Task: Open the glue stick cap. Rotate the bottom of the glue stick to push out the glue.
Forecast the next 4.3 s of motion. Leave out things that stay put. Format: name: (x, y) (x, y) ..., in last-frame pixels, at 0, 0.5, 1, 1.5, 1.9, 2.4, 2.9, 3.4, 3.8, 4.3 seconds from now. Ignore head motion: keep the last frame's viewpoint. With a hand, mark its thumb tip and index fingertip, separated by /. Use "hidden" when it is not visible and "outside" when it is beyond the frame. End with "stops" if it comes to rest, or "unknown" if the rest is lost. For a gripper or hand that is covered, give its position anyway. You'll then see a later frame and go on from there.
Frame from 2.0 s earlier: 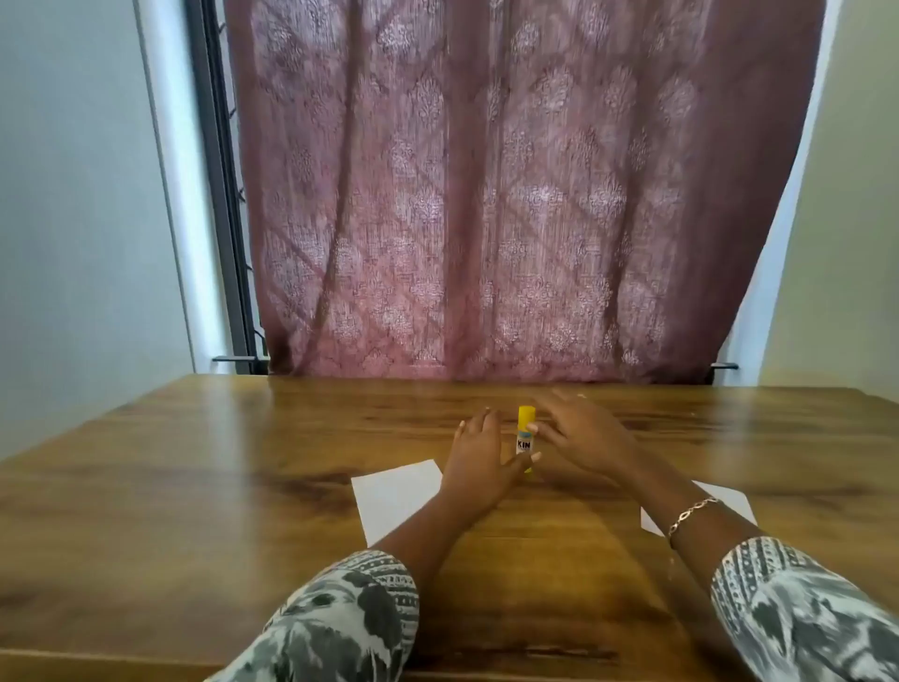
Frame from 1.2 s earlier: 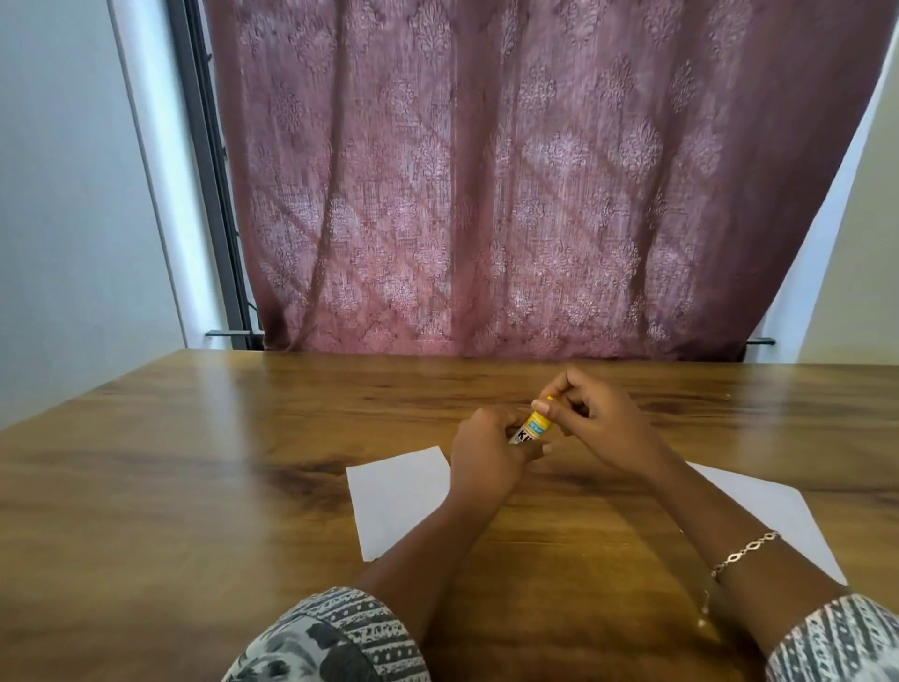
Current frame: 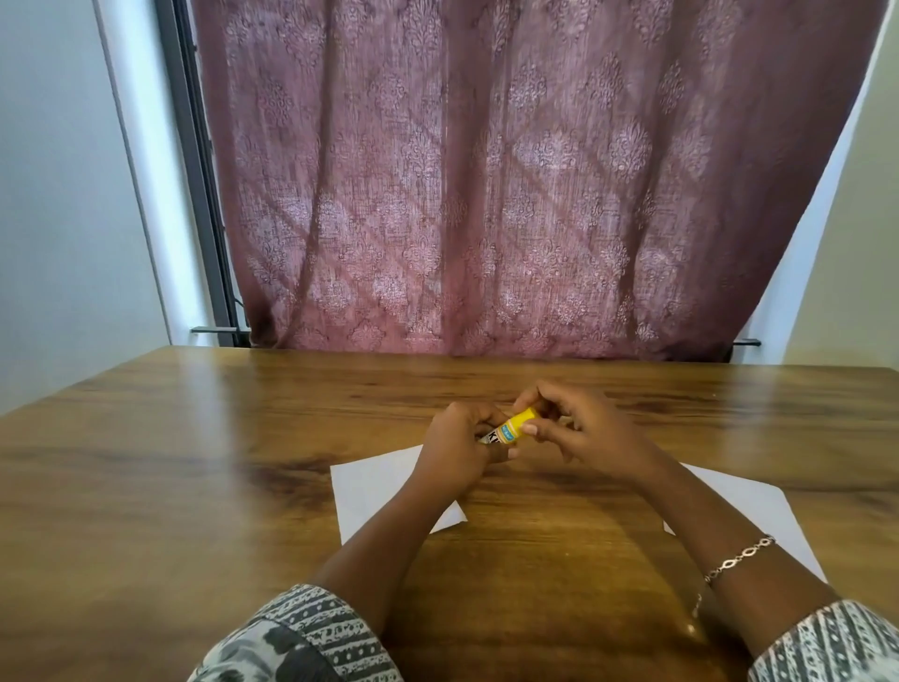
glue stick: (499, 435) (496, 432) (493, 434) (497, 434) (496, 426) (494, 414) stops
yellow glue stick cap: (524, 418) (529, 419) (567, 404) (595, 431) (592, 439) stops
left hand: (519, 451)/(513, 429) (518, 446)/(516, 423) (509, 446)/(502, 424) (512, 438)/(500, 416) (513, 427)/(497, 410) (512, 412)/(488, 402) (518, 417)/(497, 406) (519, 417)/(506, 400) (521, 414)/(494, 400) (520, 414)/(495, 400)
right hand: (515, 424)/(511, 411) (512, 437)/(513, 416) (555, 417)/(548, 395) (593, 444)/(583, 424) (585, 449)/(567, 415) (477, 461)/(483, 439) (477, 460)/(494, 440) (482, 461)/(485, 438) (478, 456)/(478, 426) (485, 465)/(480, 416)

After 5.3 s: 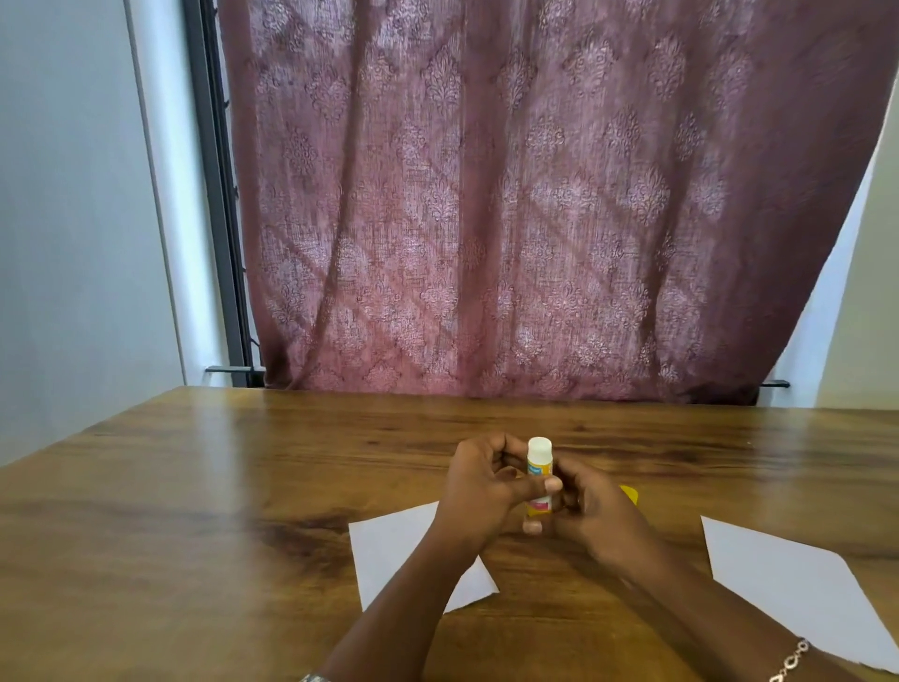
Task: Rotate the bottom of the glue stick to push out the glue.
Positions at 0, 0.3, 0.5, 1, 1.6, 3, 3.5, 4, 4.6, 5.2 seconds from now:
left hand: (556, 485)/(541, 465) (553, 485)/(546, 462) (554, 478)/(543, 457) (547, 467)/(550, 445) (547, 469)/(555, 451) (547, 475)/(541, 459) (545, 471)/(535, 454) (545, 473)/(536, 456) (542, 467)/(541, 451) (540, 480)/(541, 461)
right hand: (523, 532)/(512, 469) (525, 534)/(513, 472) (522, 531)/(511, 465) (518, 526)/(511, 461) (519, 535)/(509, 456) (513, 534)/(505, 466) (510, 524)/(500, 462) (506, 538)/(501, 472) (511, 529)/(502, 459) (515, 499)/(501, 477)

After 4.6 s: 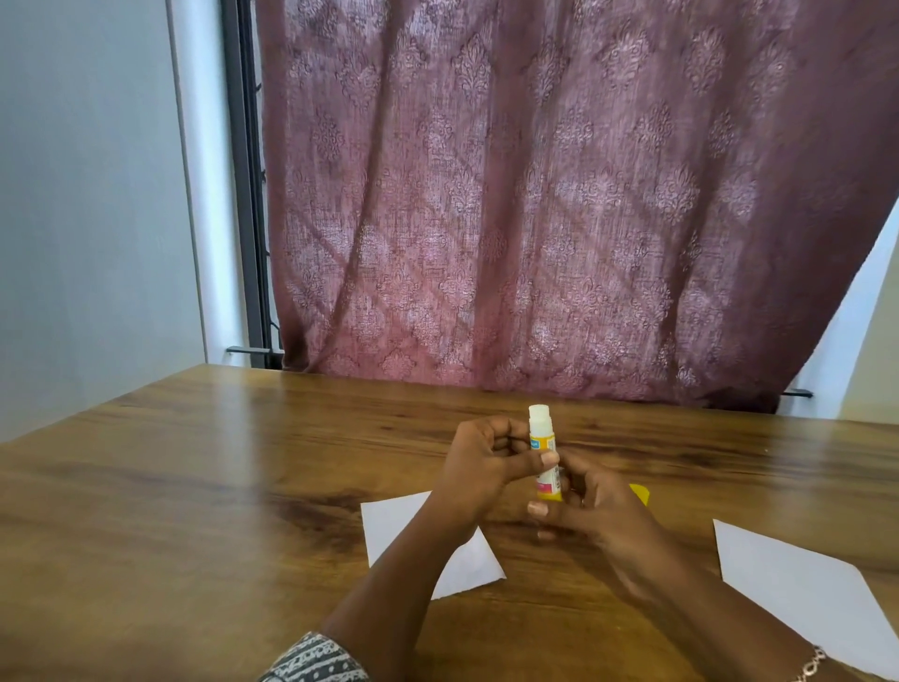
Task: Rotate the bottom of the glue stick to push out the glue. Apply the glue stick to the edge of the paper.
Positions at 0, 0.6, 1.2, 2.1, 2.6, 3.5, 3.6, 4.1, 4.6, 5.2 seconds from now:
glue stick: (545, 453) (545, 466) (501, 496) (498, 502) (526, 468) (606, 426) (600, 430) (586, 440) (494, 459) (476, 474)
white paper square with printed strip: (427, 544) (427, 544) (427, 544) (432, 555) (444, 527) (512, 550) (520, 562) stops
left hand: (555, 458)/(554, 442) (552, 471)/(554, 453) (401, 518)/(374, 488) (408, 521)/(397, 506) (402, 476)/(412, 474) (448, 536)/(460, 537) (454, 544)/(469, 545) (516, 556)/(539, 545) (548, 586)/(558, 549) (550, 585)/(555, 550)
right hand: (521, 517)/(515, 448) (526, 489)/(513, 466) (491, 514)/(478, 487) (488, 515)/(477, 495) (515, 483)/(503, 465) (589, 431)/(581, 410) (585, 433)/(581, 401) (566, 443)/(566, 429) (471, 469)/(473, 468) (454, 484)/(458, 481)

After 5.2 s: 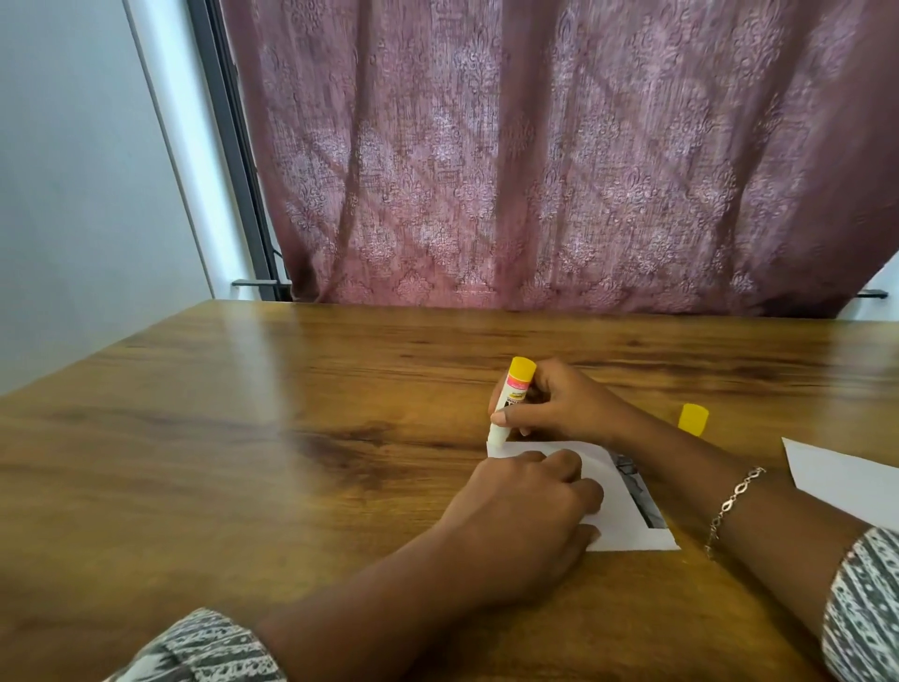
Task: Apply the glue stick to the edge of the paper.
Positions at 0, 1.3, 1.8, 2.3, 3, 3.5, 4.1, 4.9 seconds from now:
glue stick: (511, 401) (533, 404) (560, 404) (600, 401) (640, 397) (649, 404) (635, 409) (655, 437)
left hand: (605, 518)/(607, 479) (604, 515)/(606, 478) (606, 514)/(608, 479) (605, 518)/(609, 479) (601, 521)/(603, 485) (587, 503)/(607, 483) stops
right hand: (488, 412)/(491, 409) (510, 417)/(510, 408) (537, 416)/(538, 412) (578, 414)/(575, 411) (624, 413)/(612, 406) (626, 414)/(624, 410) (611, 417)/(618, 409) (626, 447)/(629, 436)

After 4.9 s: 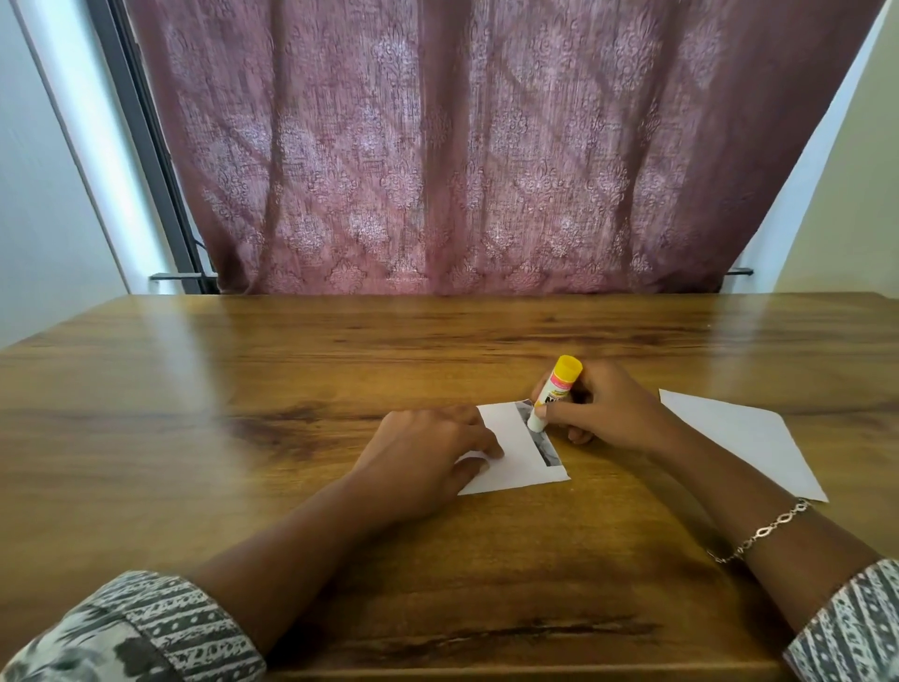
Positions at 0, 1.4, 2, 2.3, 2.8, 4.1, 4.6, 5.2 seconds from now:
glue stick: (553, 394) (565, 401) (548, 361) (521, 344) (517, 357) (529, 388) (529, 401) (533, 412)
left hand: (496, 449)/(516, 434) (489, 451)/(502, 422) (497, 427)/(471, 401) (491, 407)/(470, 396) (481, 416)/(473, 396) stops
right hand: (530, 403)/(534, 396) (542, 412)/(537, 411) (526, 362)/(529, 363) (503, 347)/(505, 349) (501, 356)/(512, 364) (503, 388)/(518, 392) (501, 402)/(518, 399) (504, 414)/(520, 407)

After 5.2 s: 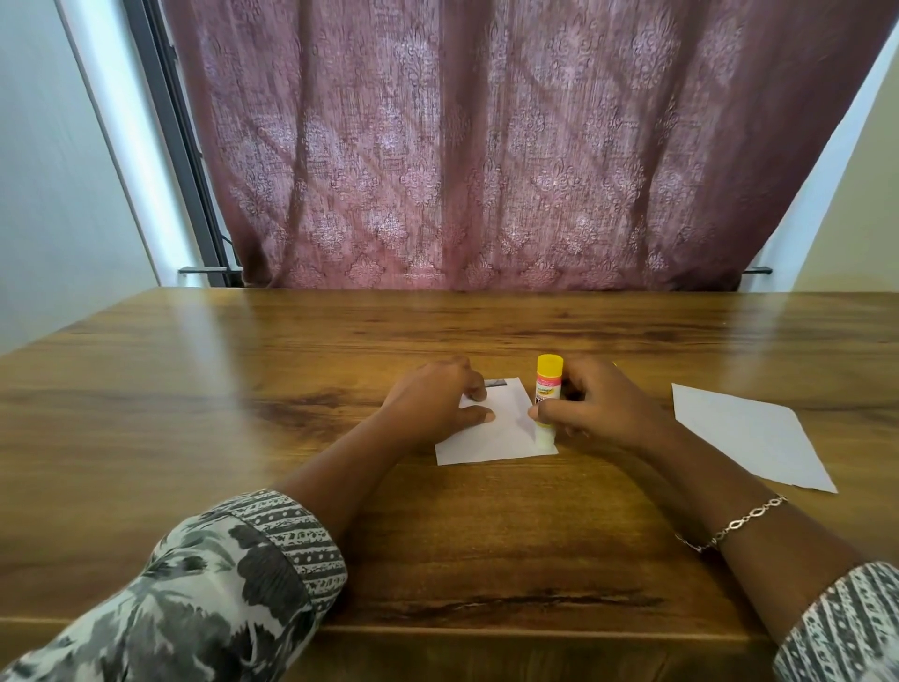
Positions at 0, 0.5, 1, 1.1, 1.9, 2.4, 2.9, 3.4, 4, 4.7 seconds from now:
glue stick: (546, 401) (560, 380) (568, 366) (565, 362) (537, 359) (535, 362) (535, 372) (532, 381) (530, 396) (557, 353)
left hand: (492, 405)/(486, 388) (482, 407)/(477, 382) (485, 393)/(453, 374) (485, 379)/(470, 374) (485, 410)/(487, 393) stops
right hand: (518, 402)/(534, 395) (537, 380)/(551, 380) (544, 363)/(556, 370) (545, 359)/(551, 364) (522, 359)/(527, 358) (519, 363)/(525, 365) (518, 370)/(528, 373) (509, 382)/(520, 383) (505, 400)/(519, 401) (551, 355)/(546, 331)

